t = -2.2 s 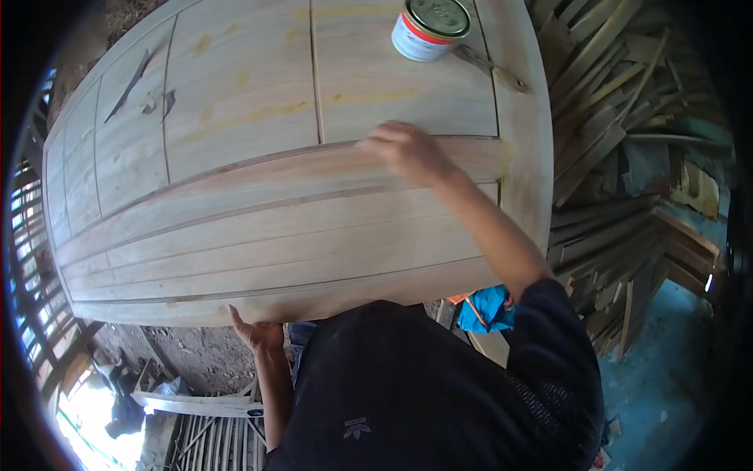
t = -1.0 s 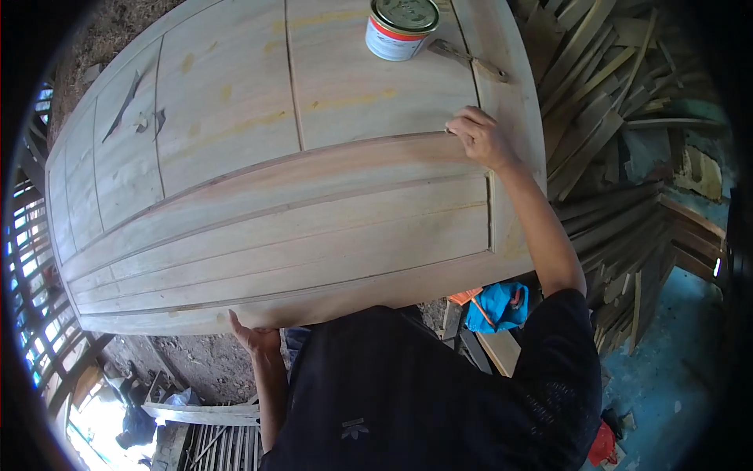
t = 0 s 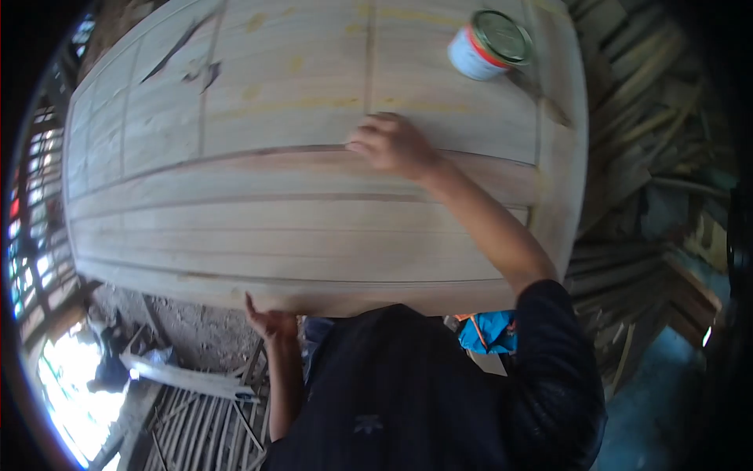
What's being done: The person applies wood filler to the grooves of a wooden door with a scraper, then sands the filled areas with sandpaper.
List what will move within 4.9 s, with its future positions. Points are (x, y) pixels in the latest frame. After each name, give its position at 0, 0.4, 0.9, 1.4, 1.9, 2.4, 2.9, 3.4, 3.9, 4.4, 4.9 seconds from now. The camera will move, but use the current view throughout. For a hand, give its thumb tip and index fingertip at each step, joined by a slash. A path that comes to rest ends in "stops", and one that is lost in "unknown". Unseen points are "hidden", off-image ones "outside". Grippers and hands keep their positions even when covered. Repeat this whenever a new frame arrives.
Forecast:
small folded piece of sandpaper: (349, 146) (504, 159) (529, 169) (505, 163) (495, 161) (262, 152) (194, 162) (187, 166) (144, 176) (161, 171) (139, 176)
left hand: (249, 292)/(266, 277) (245, 290)/(262, 276) (247, 287)/(265, 274) (249, 286)/(264, 276) (250, 289)/(265, 274) (221, 309)/(246, 293) (180, 309)/(202, 295) (167, 299)/(183, 282) (141, 296)/(155, 283) (131, 288)/(144, 276) (135, 287)/(147, 277)
right hand: (357, 149)/(357, 144) (511, 160)/(515, 157) (535, 174)/(534, 173) (519, 168)/(517, 167) (502, 161)/(501, 160) (270, 150)/(273, 150) (193, 166)/(195, 163) (191, 166)/(187, 165) (151, 179)/(147, 179) (164, 173)/(158, 170) (142, 175)/(139, 174)

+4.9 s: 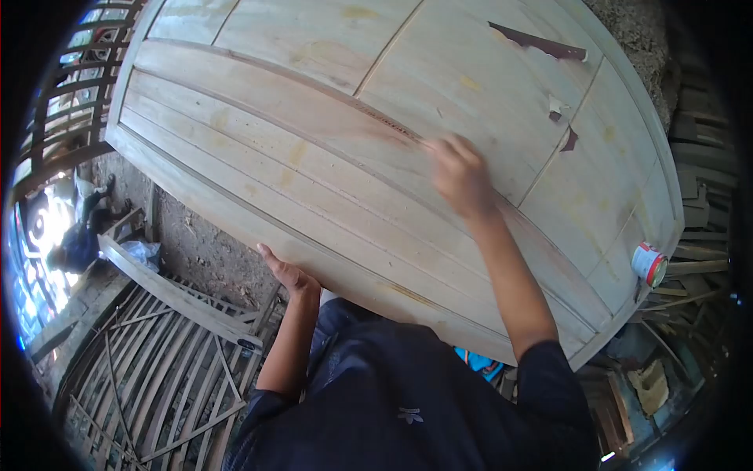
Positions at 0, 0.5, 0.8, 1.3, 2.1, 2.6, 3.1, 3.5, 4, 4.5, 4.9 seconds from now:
small folded piece of sandpaper: (424, 144) (352, 101) (379, 115) (356, 104) (327, 91) (333, 98) (339, 95) (364, 110) (414, 137) (512, 210) (507, 210)
right hand: (434, 150)/(429, 144) (367, 107)/(364, 106) (389, 116)/(385, 115) (371, 114)/(370, 113) (343, 99)/(339, 96) (343, 103)/(345, 100) (361, 108)/(359, 108) (382, 134)/(373, 126) (415, 143)/(410, 134) (524, 222)/(514, 211) (514, 224)/(510, 211)

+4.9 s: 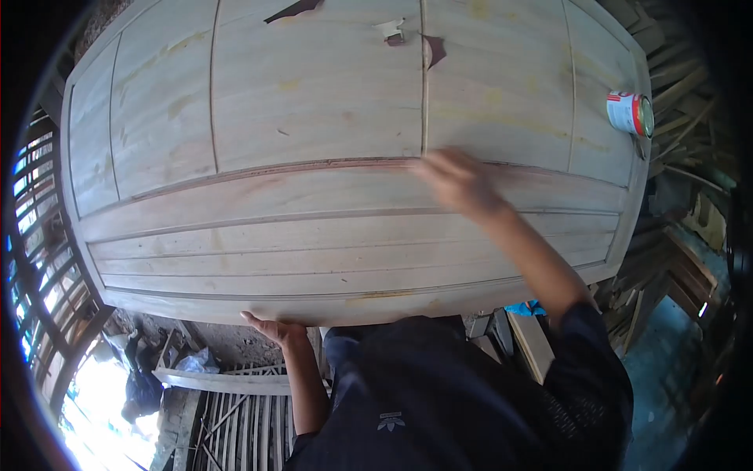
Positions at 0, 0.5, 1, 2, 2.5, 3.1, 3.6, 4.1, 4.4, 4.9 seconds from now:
small folded piece of sandpaper: (413, 166) (430, 161) (299, 168) (310, 167) (213, 182) (364, 165) (448, 168) (497, 163) (541, 168) (566, 174)
left hand: (240, 314)/(253, 289) (240, 313)/(252, 292) (243, 314)/(255, 293) (243, 315)/(255, 295) (241, 318)/(251, 297) (243, 316)/(251, 293) (238, 312)/(247, 285) (238, 311)/(247, 288) (239, 317)/(247, 291) (274, 330)/(278, 294)
right hand: (431, 173)/(415, 165) (450, 173)/(436, 161) (327, 177)/(296, 173) (341, 175)/(315, 169) (238, 187)/(214, 185) (396, 173)/(364, 166) (467, 182)/(458, 171) (509, 173)/(503, 164) (548, 177)/(543, 167) (571, 186)/(570, 178)

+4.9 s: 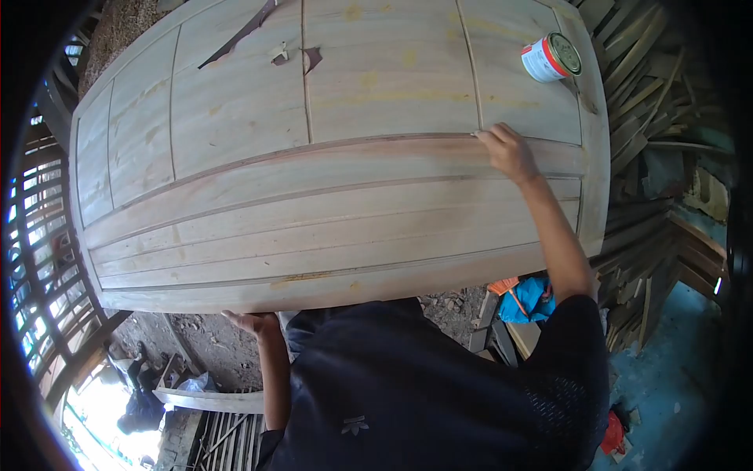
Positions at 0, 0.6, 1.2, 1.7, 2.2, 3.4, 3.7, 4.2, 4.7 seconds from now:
small folded piece of sandpaper: (475, 134) (526, 138) (519, 137) (497, 137) (473, 134) (376, 141) (405, 136) (393, 136) (352, 139)
right hand: (485, 145)/(480, 136) (541, 148)/(531, 137) (528, 144)/(521, 139) (518, 147)/(505, 139) (484, 136)/(472, 129) (390, 146)/(383, 142) (414, 138)/(412, 134) (401, 137)/(401, 135) (365, 139)/(361, 139)

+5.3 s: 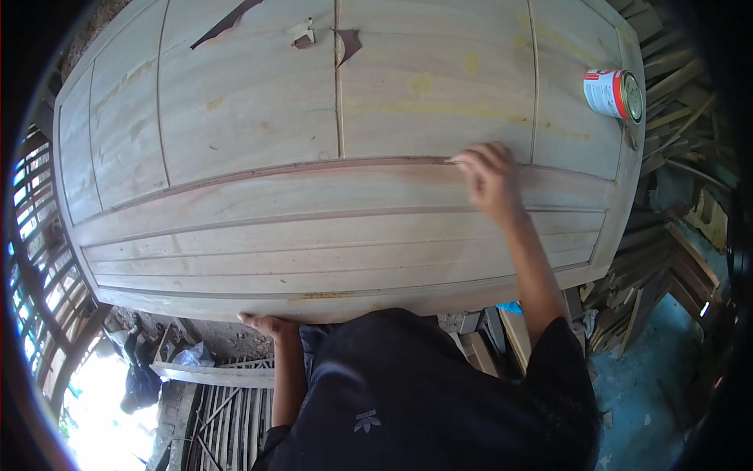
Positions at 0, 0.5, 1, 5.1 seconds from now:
small folded piece of sandpaper: (452, 160) (388, 160) (530, 165) (573, 174)
right hand: (459, 164)/(451, 159) (424, 170)/(406, 161) (538, 178)/(530, 159) (575, 182)/(575, 174)

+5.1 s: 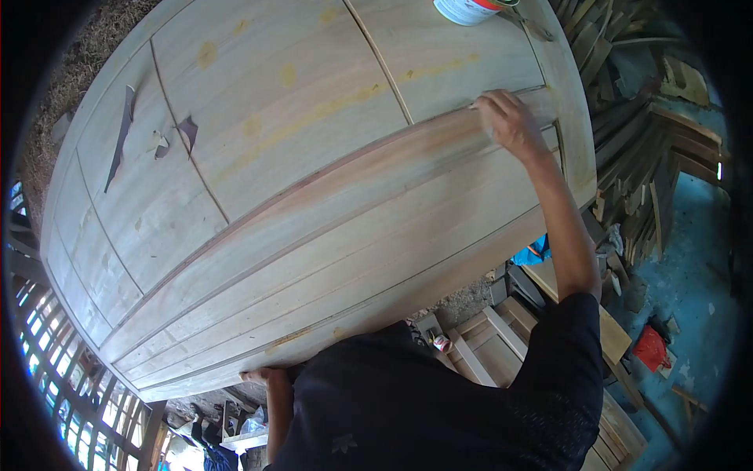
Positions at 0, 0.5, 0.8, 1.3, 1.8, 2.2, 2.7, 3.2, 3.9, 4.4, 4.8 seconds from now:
small folded piece of sandpaper: (474, 106) (475, 102) (463, 107) (356, 162) (264, 206) (250, 216) (185, 263) (179, 269) (173, 277) (196, 256) (166, 279)
right hand: (482, 113)/(474, 104) (481, 111)/(473, 104) (479, 116)/(471, 107) (369, 162)/(360, 158) (288, 198)/(276, 198) (264, 212)/(254, 210) (205, 255)/(191, 256) (186, 268)/(179, 269) (186, 277)/(173, 281) (208, 258)/(192, 257) (174, 279)/(164, 281)

